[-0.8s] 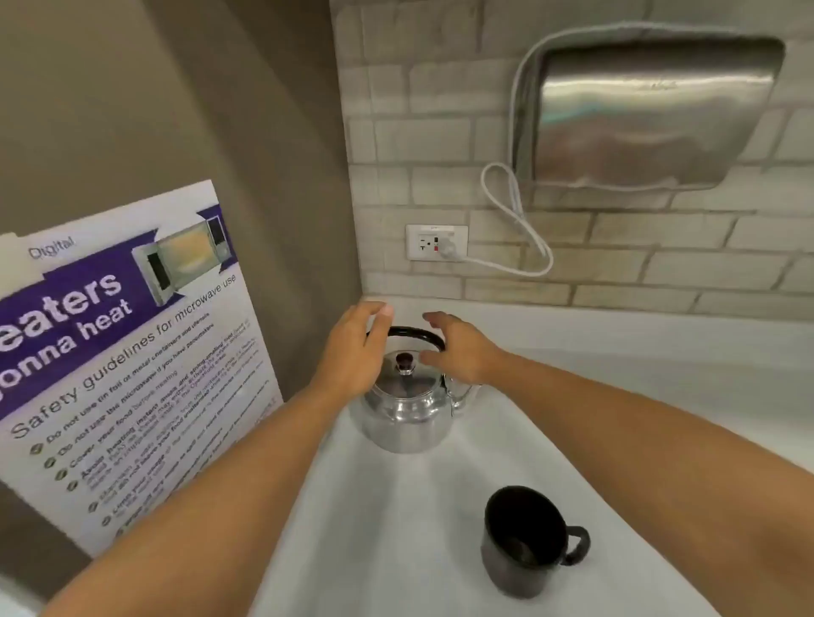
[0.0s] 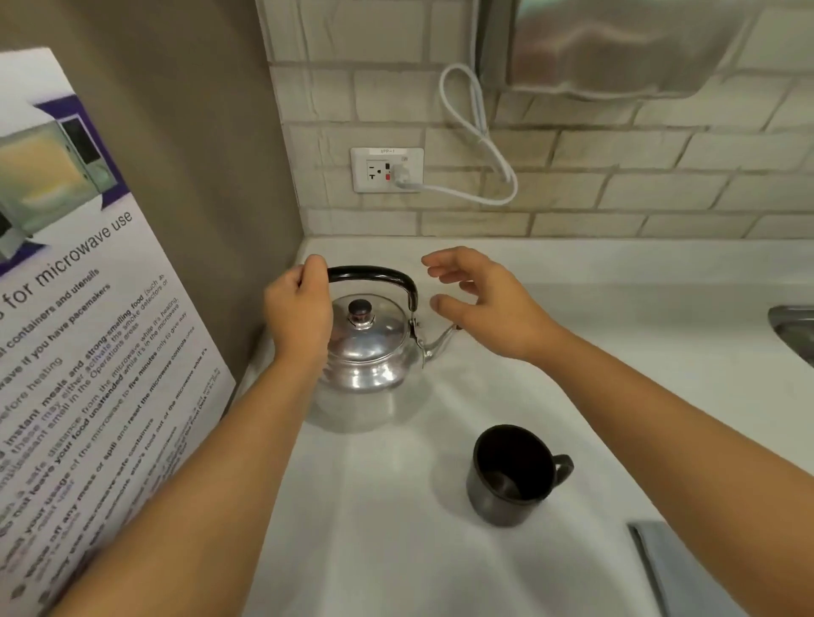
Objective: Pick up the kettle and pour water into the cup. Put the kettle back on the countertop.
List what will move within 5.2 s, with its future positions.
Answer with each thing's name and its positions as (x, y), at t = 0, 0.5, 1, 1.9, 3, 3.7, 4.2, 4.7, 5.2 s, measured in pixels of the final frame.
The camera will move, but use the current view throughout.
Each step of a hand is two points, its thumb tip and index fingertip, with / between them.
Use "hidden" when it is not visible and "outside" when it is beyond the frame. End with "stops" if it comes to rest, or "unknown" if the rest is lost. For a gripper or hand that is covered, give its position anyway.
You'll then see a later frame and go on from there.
silver kettle with black handle: (365, 352) (370, 466) (395, 524) (395, 471) (406, 477) (386, 462) (383, 371) (376, 337) (374, 339)
left hand: (318, 266)/(313, 300) (304, 320)/(296, 366) (362, 347)/(354, 407) (424, 285)/(406, 334) (424, 297)/(406, 349) (342, 304)/(334, 332) (337, 264)/(327, 295) (342, 259)/(341, 280) (330, 269)/(338, 263)
right hand: (432, 301)/(423, 264) (548, 424)/(551, 462) (552, 429)/(554, 478) (552, 429)/(563, 479) (555, 430)/(565, 478) (550, 428)/(561, 466) (407, 282)/(406, 277) (396, 275)/(394, 273) (401, 262)/(398, 260)

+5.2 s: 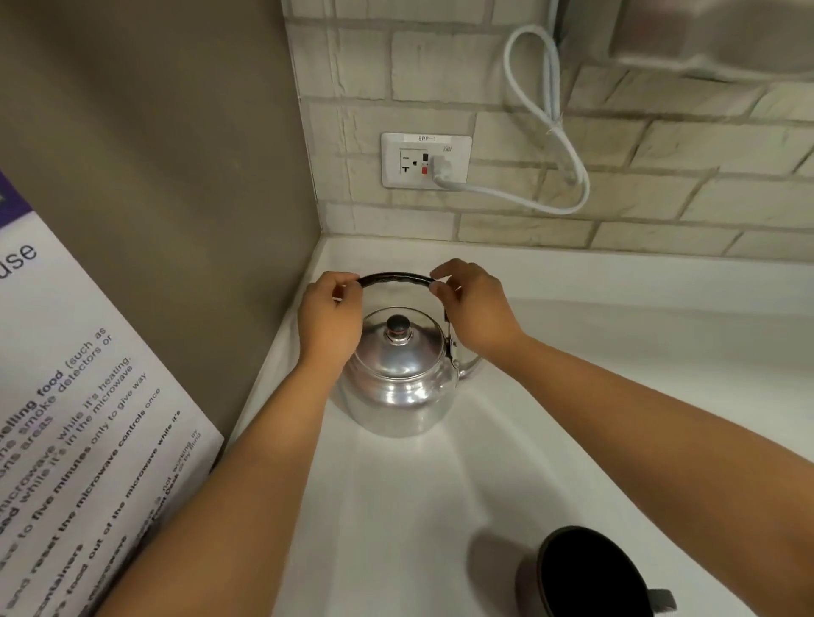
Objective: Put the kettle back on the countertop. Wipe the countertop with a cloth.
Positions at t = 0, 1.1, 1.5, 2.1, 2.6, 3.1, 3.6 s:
gray folded cloth: outside outside outside outside (412, 469) outside outside
left hand: (349, 283)/(359, 276) (461, 527)/(463, 507) outside/(435, 601) outside/(364, 612) outside/(307, 587) outside/(356, 566) outside/(395, 580)
right hand: (437, 281)/(432, 276) outside/(753, 599) outside outside (369, 507)/(383, 451) outside outside

